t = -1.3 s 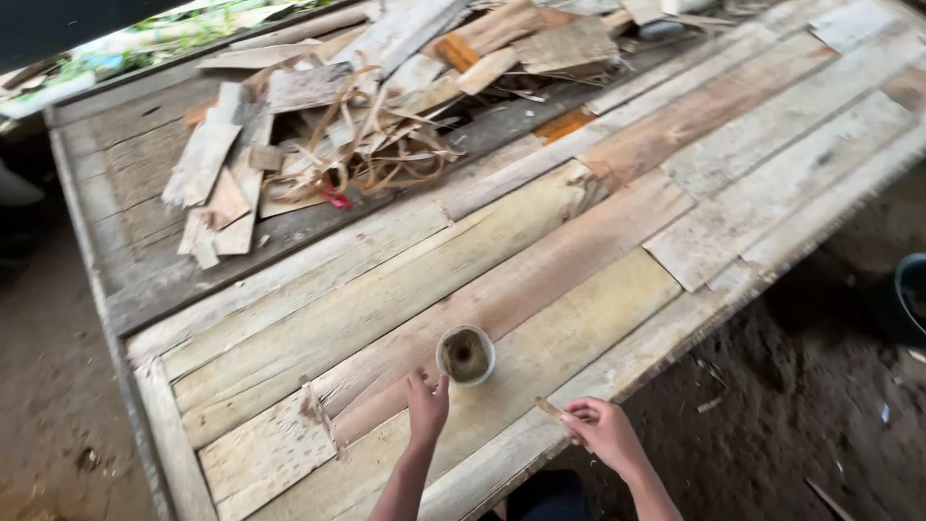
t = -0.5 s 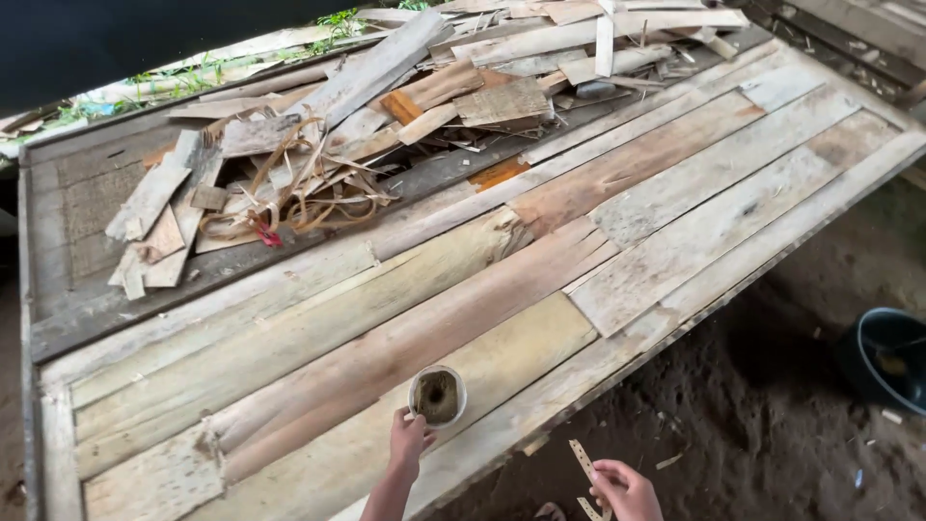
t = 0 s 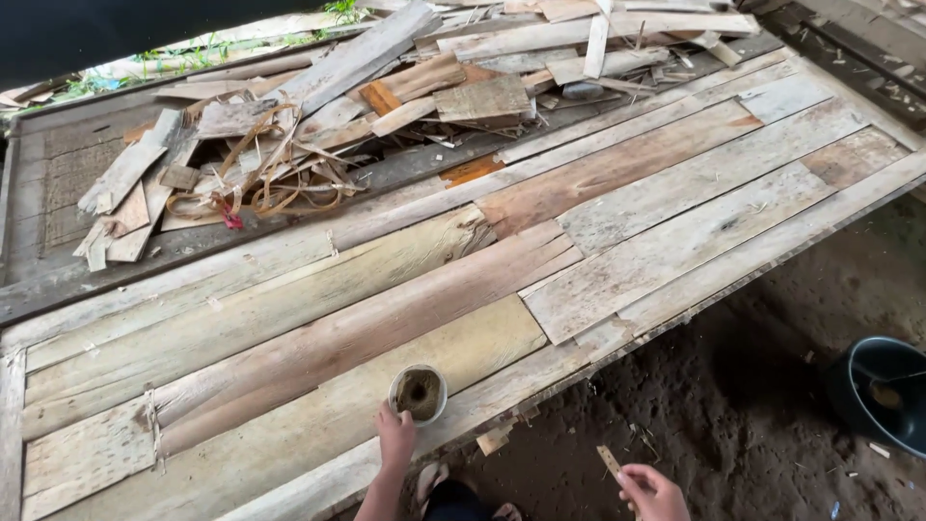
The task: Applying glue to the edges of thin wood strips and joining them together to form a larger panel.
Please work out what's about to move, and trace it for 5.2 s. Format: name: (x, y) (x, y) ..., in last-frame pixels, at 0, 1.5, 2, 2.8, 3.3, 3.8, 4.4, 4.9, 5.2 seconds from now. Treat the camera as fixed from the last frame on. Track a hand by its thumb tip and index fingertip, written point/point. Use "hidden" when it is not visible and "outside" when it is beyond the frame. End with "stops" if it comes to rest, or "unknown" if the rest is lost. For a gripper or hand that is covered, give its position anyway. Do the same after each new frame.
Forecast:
small plastic cup of glue: (418, 394) (497, 311) stops
short perforated paper tape strip: (615, 469) (520, 290) (495, 293) (462, 295) (459, 297) (465, 316) (467, 302) stops
left hand: (404, 413)/(392, 400) (510, 277)/(501, 273) (470, 270)/(459, 260) (419, 281)/(402, 274) (409, 275)/(387, 258) (509, 341)/(507, 310) (512, 341)/(503, 305) (511, 336)/(502, 298) (508, 344)/(495, 305)
right hand: (620, 474)/(617, 476) (524, 293)/(525, 286) (507, 304)/(505, 294) (510, 305)/(511, 307) (505, 306)/(504, 305) (506, 311)/(504, 309) (508, 308)/(512, 303) stops

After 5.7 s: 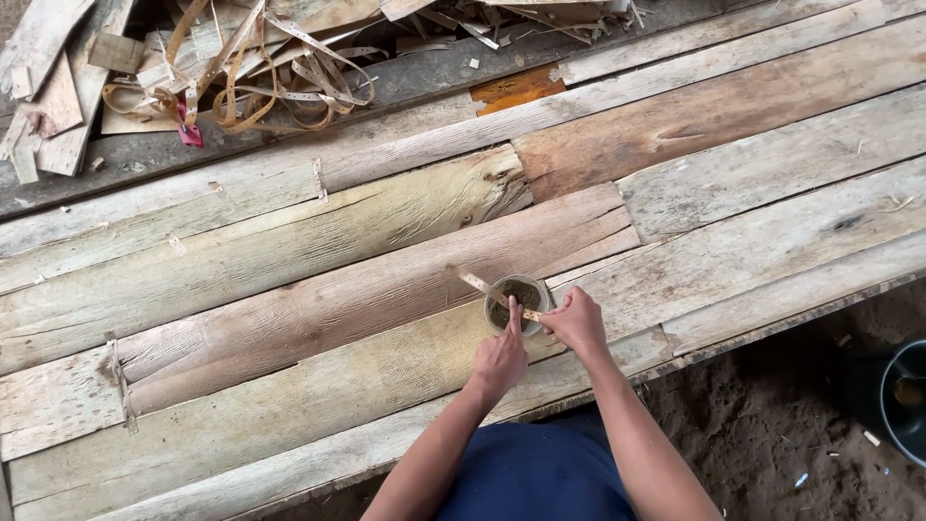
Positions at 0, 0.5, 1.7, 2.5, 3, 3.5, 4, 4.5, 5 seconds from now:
short perforated paper tape strip: (499, 297) (556, 317) (659, 321) (639, 299) (578, 221) (535, 171) (524, 167) (524, 171) (529, 173)
left hand: (515, 356)/(514, 298) (512, 355)/(511, 300) (554, 291)/(575, 296) (566, 284)/(556, 269) (525, 171)/(511, 157) (506, 119)/(500, 105) (496, 119)/(496, 107) (490, 118)/(498, 115) (512, 128)/(514, 124)
right hand: (545, 322)/(563, 311) (597, 327)/(634, 321) (717, 348)/(754, 337) (723, 325)/(756, 322) (641, 281)/(647, 279) (568, 226)/(580, 232) (547, 220)/(556, 222) stops

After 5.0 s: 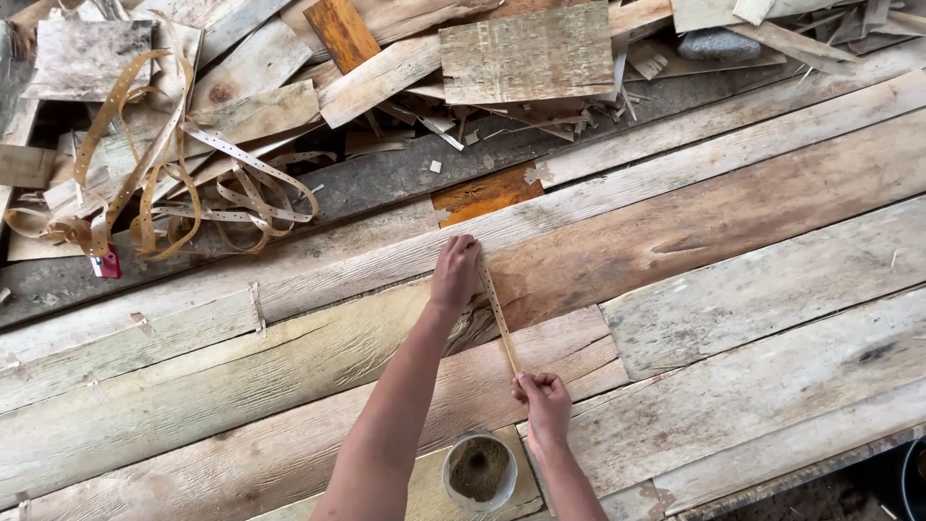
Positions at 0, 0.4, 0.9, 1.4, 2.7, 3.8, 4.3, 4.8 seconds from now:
left hand: (479, 254)/(482, 249) (488, 268)/(482, 248) (462, 293)/(488, 259) (504, 303)/(487, 262) (503, 317)/(488, 264) (505, 320)/(491, 265) (507, 322)/(489, 261) (508, 325)/(486, 252)
right hand: (520, 376)/(531, 380) (520, 375)/(532, 379) (521, 376)/(533, 380) (517, 373)/(535, 377) (502, 350)/(500, 327) (517, 382)/(516, 366) (513, 398)/(511, 369) (504, 385)/(510, 350)

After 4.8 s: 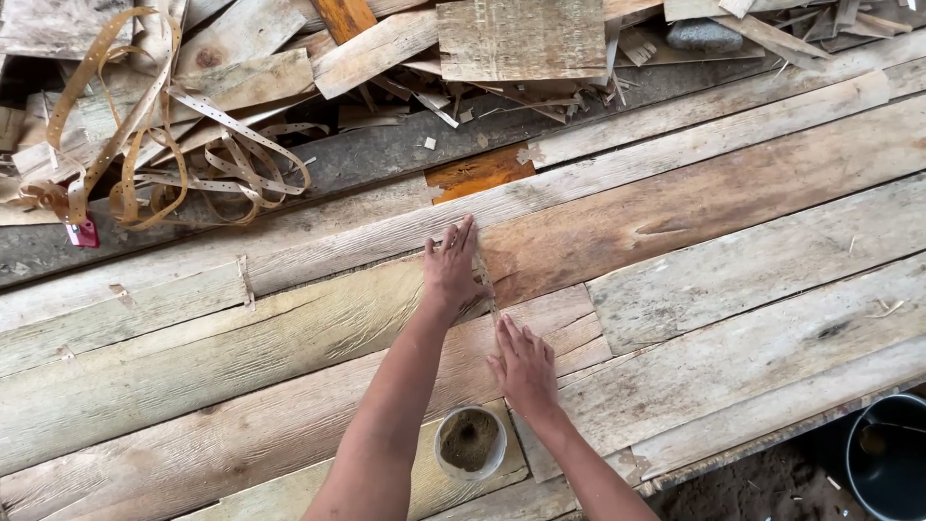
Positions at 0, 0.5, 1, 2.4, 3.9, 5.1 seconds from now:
small plastic cup of glue: (470, 441) (470, 441) (470, 441) (435, 477) (351, 340) (351, 340)
short perforated paper tape strip: (491, 295) (488, 293) (485, 284) (486, 276) stops
long perforated paper tape strip: hidden hidden hidden hidden (200, 156) (225, 133)
left hand: (495, 298)/(475, 227) (492, 295)/(478, 233) (484, 312)/(489, 284) (409, 477)/(410, 464) (285, 371)/(254, 347) (279, 371)/(257, 346)
right hand: (490, 358)/(496, 323) (479, 343)/(493, 313) (484, 344)/(492, 305) (484, 399)/(491, 361) (218, 200)/(210, 197) (246, 130)/(244, 130)

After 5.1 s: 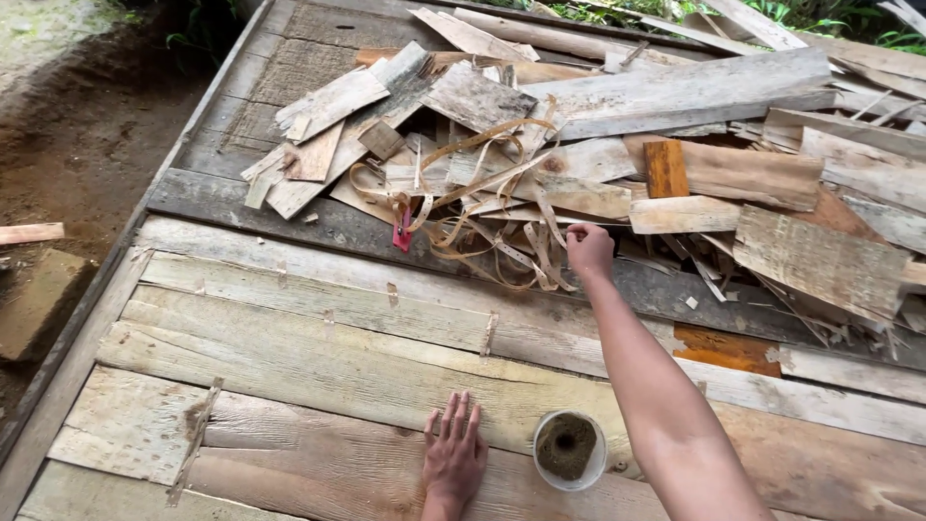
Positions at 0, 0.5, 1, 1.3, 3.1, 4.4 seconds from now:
long perforated paper tape strip: (551, 227) (557, 232) (690, 228) (699, 261) (868, 271) (655, 233)
tangle of perforated paper tape: (475, 200) (475, 200) (501, 217) (514, 211) (545, 193) (539, 209)
left hand: (484, 438)/(480, 405) (483, 438)/(481, 405) (484, 438)/(482, 402) (567, 332)/(564, 305) (604, 222)/(610, 197) (607, 167)/(618, 145)
right hand: (572, 233)/(566, 231) (572, 257)/(571, 253) (821, 152)/(808, 153) (857, 164)/(834, 176) outside (665, 215)/(692, 201)

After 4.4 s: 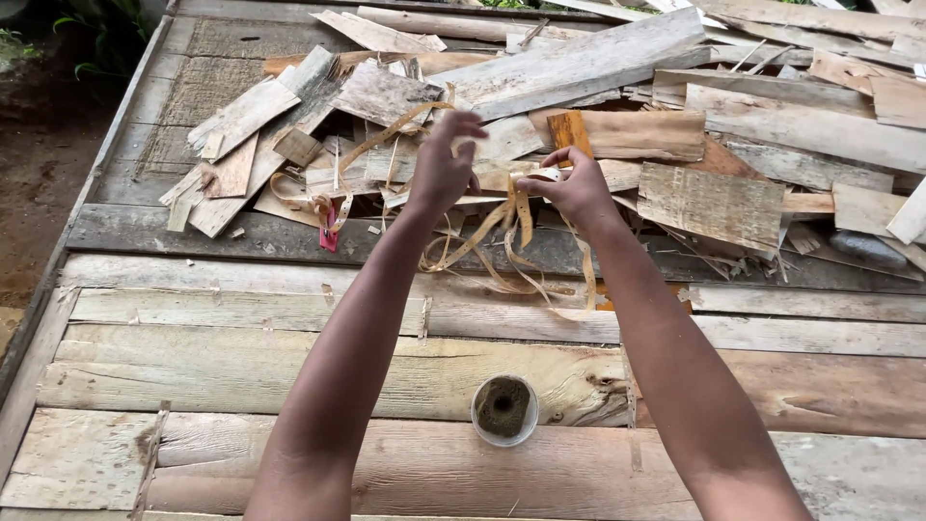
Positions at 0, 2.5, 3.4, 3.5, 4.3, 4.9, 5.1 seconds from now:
long perforated paper tape strip: (521, 203) hidden hidden (922, 246) outside outside outside
left hand: (472, 148)/(479, 127) (452, 215)/(462, 193) (526, 297)/(532, 258) (537, 306)/(539, 278) (803, 462)/(830, 424) outside outside

